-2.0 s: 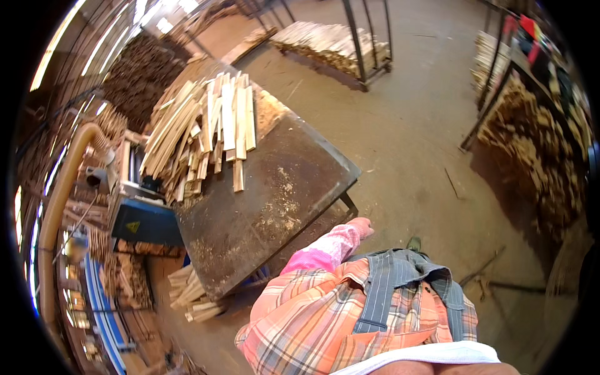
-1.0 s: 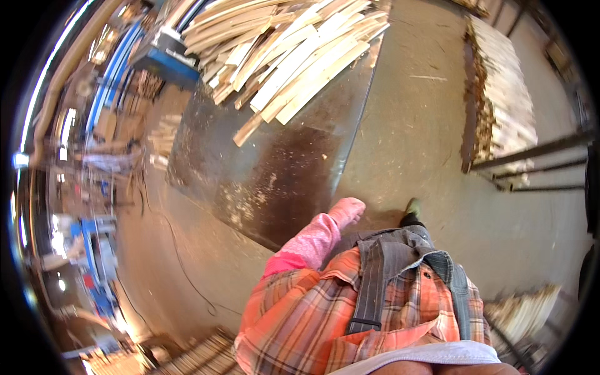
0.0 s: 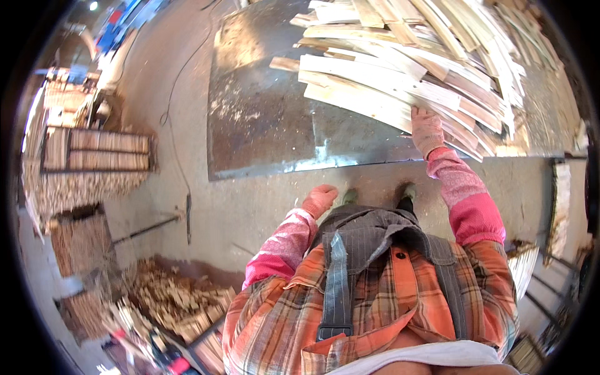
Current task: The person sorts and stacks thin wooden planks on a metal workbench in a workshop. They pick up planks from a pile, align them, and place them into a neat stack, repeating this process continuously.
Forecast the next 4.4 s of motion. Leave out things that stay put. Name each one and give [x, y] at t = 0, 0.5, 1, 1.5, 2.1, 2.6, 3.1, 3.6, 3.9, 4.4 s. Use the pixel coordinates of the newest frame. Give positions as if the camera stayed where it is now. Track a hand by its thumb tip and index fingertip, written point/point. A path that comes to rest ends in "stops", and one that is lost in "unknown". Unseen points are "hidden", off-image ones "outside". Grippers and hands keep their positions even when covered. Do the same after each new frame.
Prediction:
pale wooden plank with tan grain: [361, 105] [358, 105] [325, 146] [315, 155] [314, 171] [300, 171] [297, 169] [328, 152] [329, 147] [322, 134]
left hand: [338, 193]/[337, 193] [383, 210]/[377, 209] [334, 156]/[327, 143] [314, 163]/[309, 153] [284, 170]/[284, 164] [275, 162]/[270, 161] [274, 160]/[269, 157] [285, 169]/[293, 164] [311, 183]/[317, 180] [335, 201]/[339, 201]
right hand: [419, 123]/[417, 109] [404, 127]/[401, 117] [416, 169]/[406, 166] [404, 170]/[396, 168] [392, 181]/[380, 184] [393, 183]/[384, 182] [390, 186]/[384, 178] [393, 182]/[384, 175] [391, 182]/[382, 173] [386, 174]/[380, 159]

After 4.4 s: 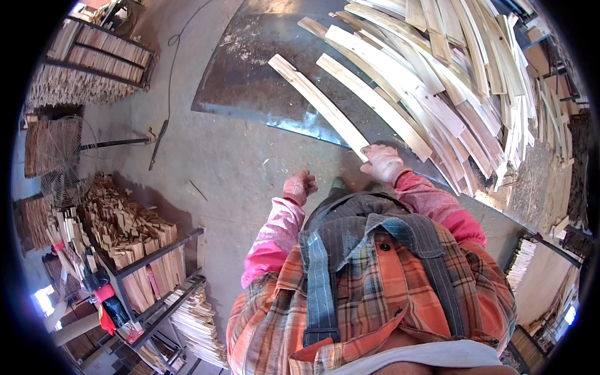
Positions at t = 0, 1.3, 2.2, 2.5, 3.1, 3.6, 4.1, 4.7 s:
pale wooden plank with tan grain: [321, 101] [324, 98] [302, 75] [302, 81] [294, 101] [299, 96] [527, 55] [539, 139]
light tan wooden plank: [375, 101] [375, 101] [375, 101] [375, 101] [353, 86] [354, 86] [374, 95] [351, 96]
left hand: [306, 171]/[309, 172] [310, 191]/[311, 193] [306, 197]/[307, 200] [300, 162]/[296, 163] [319, 130]/[317, 134] [315, 124]/[315, 123] [363, 107]/[365, 101] [357, 114]/[339, 116]
right hand: [366, 165]/[365, 149] [369, 158]/[367, 148] [335, 129]/[335, 130] [331, 139]/[332, 139] [394, 135]/[397, 116] [346, 145]/[351, 117] [472, 118]/[487, 105] [530, 161]/[530, 165]

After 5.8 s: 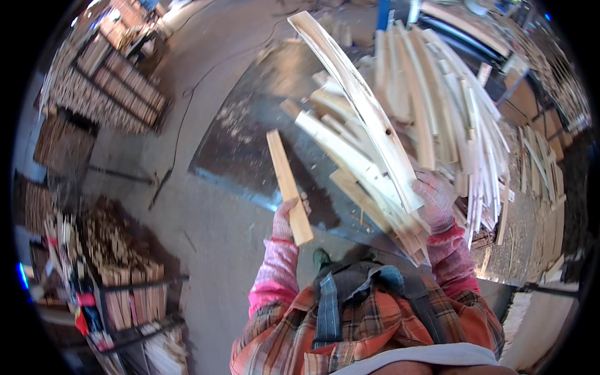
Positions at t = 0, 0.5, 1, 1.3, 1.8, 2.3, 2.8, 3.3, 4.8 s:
light tan wooden plank: [288, 186] [264, 199] [269, 185] [274, 195] [278, 196] [289, 185] [291, 186] [276, 190] [284, 185]
wooden plank with dark knots: [361, 103] [315, 168] [305, 185] [307, 186] [305, 188] [305, 187] [306, 193] [281, 188] [288, 184]
left hand: [295, 201]/[301, 196] [274, 217]/[280, 210] [284, 226]/[268, 216] [274, 227]/[265, 224] [288, 231]/[288, 231] [291, 227]/[289, 226] [306, 230]/[307, 230] [295, 216]/[288, 216] [308, 214]/[294, 213]
right hand: [416, 185]/[409, 174] [355, 203]/[336, 210] [334, 225]/[338, 222] [338, 226]/[341, 222] [332, 230]/[336, 226] [327, 230]/[333, 225] [323, 231]/[326, 230] [329, 223]/[333, 207] [337, 194]/[349, 178]

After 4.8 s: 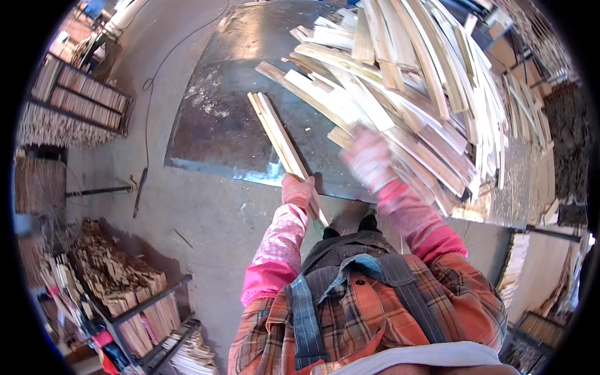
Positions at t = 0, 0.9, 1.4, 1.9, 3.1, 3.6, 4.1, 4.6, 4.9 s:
whitish wooden plank with brown marks: hidden [316, 126] [315, 135] [315, 136] [255, 32] stops
brownish wooden plank: hidden hidden hidden hidden [419, 41] [389, 71] [290, 58] [302, 17] [302, 17]
right hand: [347, 154]/[357, 134] [349, 191]/[354, 176] [351, 196]/[351, 176] [346, 199]/[351, 173] [434, 95]/[441, 85] [414, 148]/[411, 141] [316, 91]/[313, 87] [460, 80]/[464, 78] [438, 98]/[440, 92]

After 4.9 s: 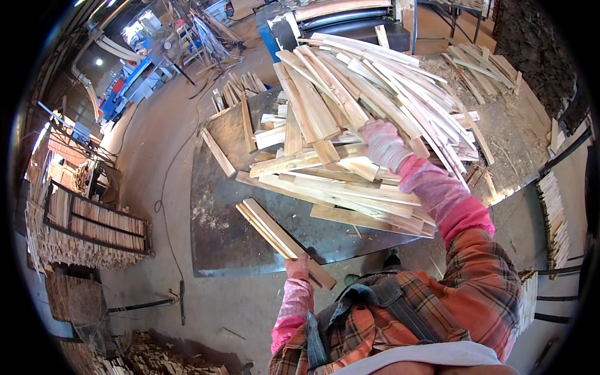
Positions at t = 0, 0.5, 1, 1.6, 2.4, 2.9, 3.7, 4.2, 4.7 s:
light tan wooden plank: [276, 242] [275, 243] [272, 247] [280, 235] [276, 239] [277, 241] [274, 238] [276, 238] [302, 237]
wooden plank with dark knots: [279, 239] [278, 240] [276, 244] [283, 233] [280, 237] [281, 239] [278, 237] [279, 236] [305, 236]
pale thin wooden plank: [283, 235] [282, 236] [280, 240] [286, 230] [283, 235] [283, 236] [282, 235] [283, 235] [308, 234]
cream wooden plank: [336, 89] [336, 87] [282, 210] [287, 226] [286, 232] [286, 234] [285, 233] [285, 235] [309, 234]
wooden plank with bark streak: hidden hidden hidden hidden [336, 82] [292, 134] [314, 130] [498, 149] [506, 150]
left hand: [306, 255]/[294, 257] [305, 255]/[294, 256] [300, 259]/[291, 262] [314, 251]/[298, 257] [305, 260]/[294, 262] [304, 259]/[296, 262] [303, 258]/[301, 262] [301, 259]/[299, 260] [329, 256]/[323, 252]
right hand: [367, 140]/[367, 133] [368, 128]/[374, 119] [330, 247]/[327, 240] [358, 116]/[364, 99] [381, 111]/[370, 108] [357, 163]/[351, 158] [378, 189]/[372, 180] [491, 190]/[493, 185] [518, 187]/[512, 181]

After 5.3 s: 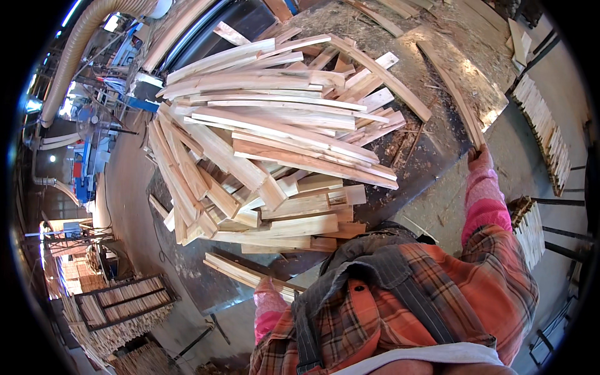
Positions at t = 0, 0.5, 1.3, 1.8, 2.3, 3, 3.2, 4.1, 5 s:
pale wooden plank with tan grain: [382, 77] [382, 77] [358, 62] [343, 67] [343, 67] hidden hidden hidden hidden
light tan wooden plank: [246, 277] [249, 284] [251, 286] [252, 275] [245, 279] [231, 282] [232, 287] [219, 314] [219, 314]
wooden plank with dark knots: [247, 275] [251, 282] [253, 284] [254, 272] [246, 275] [233, 278] [234, 283] [241, 303] [241, 303]
pale thin wooden plank: [249, 272] [253, 279] [255, 281] [255, 269] [248, 272] [234, 277] [235, 281] [245, 303] [245, 303]
cream wooden plank: [251, 269] [255, 276] [256, 278] [257, 267] [249, 270] [234, 275] [236, 279] [249, 304] [249, 304]
smooth white wooden plank: hidden hidden hidden [296, 114] [259, 134] [198, 252] [203, 261] [204, 294] [197, 297]
left hand: [272, 278]/[270, 276] [272, 282]/[272, 281] [275, 284]/[273, 284] [277, 277]/[275, 274] [263, 276]/[264, 279] [262, 284]/[252, 288] [259, 288]/[255, 289] [216, 295]/[217, 291] [211, 311]/[211, 312]
right hand: [484, 144]/[478, 144] [475, 136]/[482, 137] [382, 63]/[389, 54] [365, 152]/[362, 144] [350, 181]/[339, 176] [251, 282]/[245, 272] [242, 278]/[241, 275] [246, 289]/[254, 297] [252, 272]/[253, 266]

